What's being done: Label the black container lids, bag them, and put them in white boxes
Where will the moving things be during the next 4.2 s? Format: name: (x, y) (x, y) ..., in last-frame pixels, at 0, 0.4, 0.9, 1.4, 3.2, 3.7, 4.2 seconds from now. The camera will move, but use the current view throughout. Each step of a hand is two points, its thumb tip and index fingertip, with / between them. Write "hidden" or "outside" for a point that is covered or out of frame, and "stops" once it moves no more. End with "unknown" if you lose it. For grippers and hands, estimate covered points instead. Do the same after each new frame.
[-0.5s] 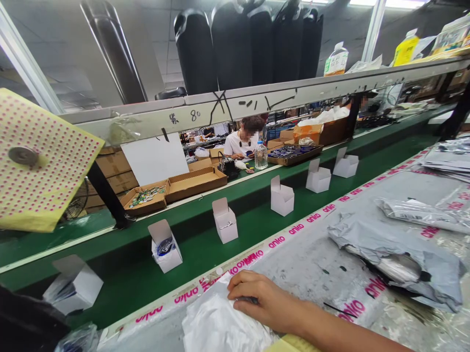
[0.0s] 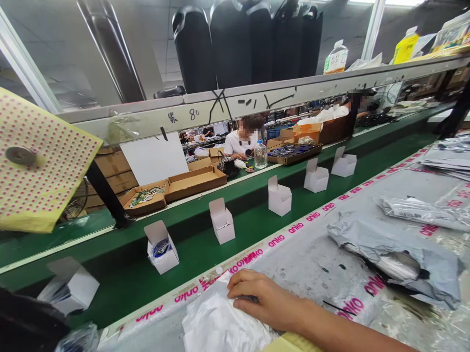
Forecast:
bagged black and blue lid: hidden hidden hidden hidden outside (154, 276) (189, 238)
right hand: (235, 304)/(225, 302) (235, 303)/(226, 303) (235, 283)/(233, 291) (234, 296)/(238, 301) outside (171, 280)/(165, 245) (194, 240)/(190, 225)

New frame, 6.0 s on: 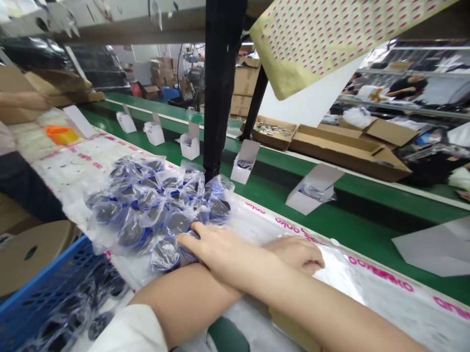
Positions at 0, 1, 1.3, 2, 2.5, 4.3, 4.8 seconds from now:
bagged black and blue lid: (189, 244) (285, 211) outside outside (427, 222) (398, 215) (389, 214)
left hand: (317, 267)/(322, 270) (316, 253)/(324, 258) (320, 256)/(328, 266) (325, 258)/(325, 265) (322, 256)/(320, 263) unknown
right hand: (206, 247)/(183, 244) (282, 221)/(274, 196) outside (465, 225)/outside (427, 225)/(418, 221) (403, 220)/(397, 215) (377, 235)/(385, 212)

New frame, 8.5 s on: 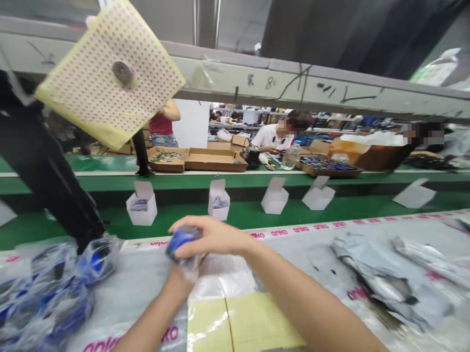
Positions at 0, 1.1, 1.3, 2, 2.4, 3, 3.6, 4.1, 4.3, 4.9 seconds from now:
bagged black and blue lid: (184, 245) (270, 190) (269, 192) (265, 197) (260, 196) hidden hidden hidden hidden hidden
small white box: (275, 199) (275, 199) (275, 199) (275, 199) (258, 200) (252, 199) (243, 196) (243, 198) (237, 200) (233, 200)
left hand: (206, 242)/(206, 246) (211, 248)/(211, 254) stops
right hand: (174, 260)/(170, 236) (268, 194)/(268, 185) (266, 194)/(266, 189) (265, 206)/(261, 202) (253, 201)/(258, 198) (268, 188)/(254, 182) (257, 178)/(251, 182) (257, 179)/(250, 181) (254, 186)/(245, 182) (244, 198)/(244, 189)

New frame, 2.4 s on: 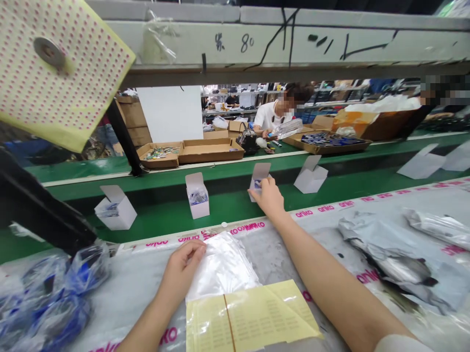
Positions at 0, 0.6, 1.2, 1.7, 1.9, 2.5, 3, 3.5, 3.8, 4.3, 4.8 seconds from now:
bagged black and blue lid: (258, 184) hidden hidden hidden hidden hidden hidden hidden hidden (181, 244) (194, 237)
small white box: (258, 188) (251, 183) (247, 180) (247, 182) (237, 185) (232, 185) (208, 213) (175, 246) (171, 246) (143, 258) (167, 248)
left hand: (203, 247)/(206, 254) (203, 247)/(207, 250) (204, 246)/(207, 250) (204, 245)/(206, 250) (203, 245)/(206, 250) (203, 245)/(206, 250) (193, 252)/(192, 224) (196, 248)/(188, 220) (199, 250)/(191, 222) unknown
right hand: (250, 190)/(256, 186) (259, 176)/(244, 171) (247, 166)/(241, 171) (247, 167)/(239, 171) (242, 176)/(234, 172) (231, 191)/(233, 180) (216, 218)/(209, 202) (196, 249)/(186, 231) (193, 246)/(187, 230) (190, 262)/(173, 243) (186, 259)/(184, 212)

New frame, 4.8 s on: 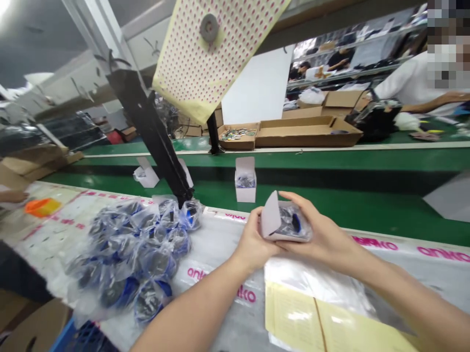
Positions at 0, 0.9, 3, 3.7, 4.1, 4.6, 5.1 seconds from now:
bagged black and blue lid: (291, 221) (305, 209) (307, 184) stops
small white box: (285, 222) (304, 215) (306, 189) stops
black and blue round lid: hidden hidden (140, 310) (256, 216) (284, 228) (272, 227) (282, 229)
clear plastic bag: hidden hidden (139, 315) (255, 217) (286, 231) (282, 232) (285, 231)
left hand: (302, 253)/(270, 211) (298, 237)/(274, 210) (287, 247)/(294, 248) (260, 210)/(275, 214) (273, 215)/(287, 219) (260, 208)/(277, 209) (290, 230)/(273, 204)
right hand: (275, 239)/(277, 193) (301, 239)/(287, 186) (169, 296)/(131, 307) (253, 233)/(247, 204) (294, 242)/(291, 207) (293, 252)/(293, 255) (291, 251)/(286, 221)

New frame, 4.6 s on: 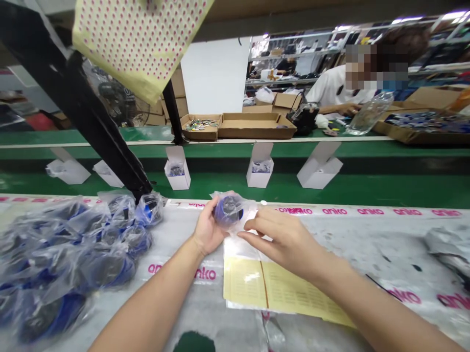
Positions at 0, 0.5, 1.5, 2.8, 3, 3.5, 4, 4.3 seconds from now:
black and blue round lid: (229, 210) (237, 210) (264, 213) (291, 199) (285, 195) (268, 215) (259, 226) (254, 223)
clear plastic bag: (236, 213) (239, 212) (259, 212) (232, 217) (228, 214) (249, 234) (244, 236) (239, 232)
left hand: (219, 194)/(233, 194) (241, 210)/(229, 189) (245, 219)/(246, 212) (226, 200)/(219, 202) (222, 199)/(217, 194) (267, 243)/(255, 204) (263, 241)/(260, 210) (262, 239)/(252, 207)
right hand: (243, 228)/(244, 231) (244, 228)/(240, 203) (274, 202)/(256, 216) (299, 226)/(273, 187) (312, 216)/(272, 191) (261, 201)/(261, 231) (257, 197)/(251, 226) (255, 197)/(248, 225)

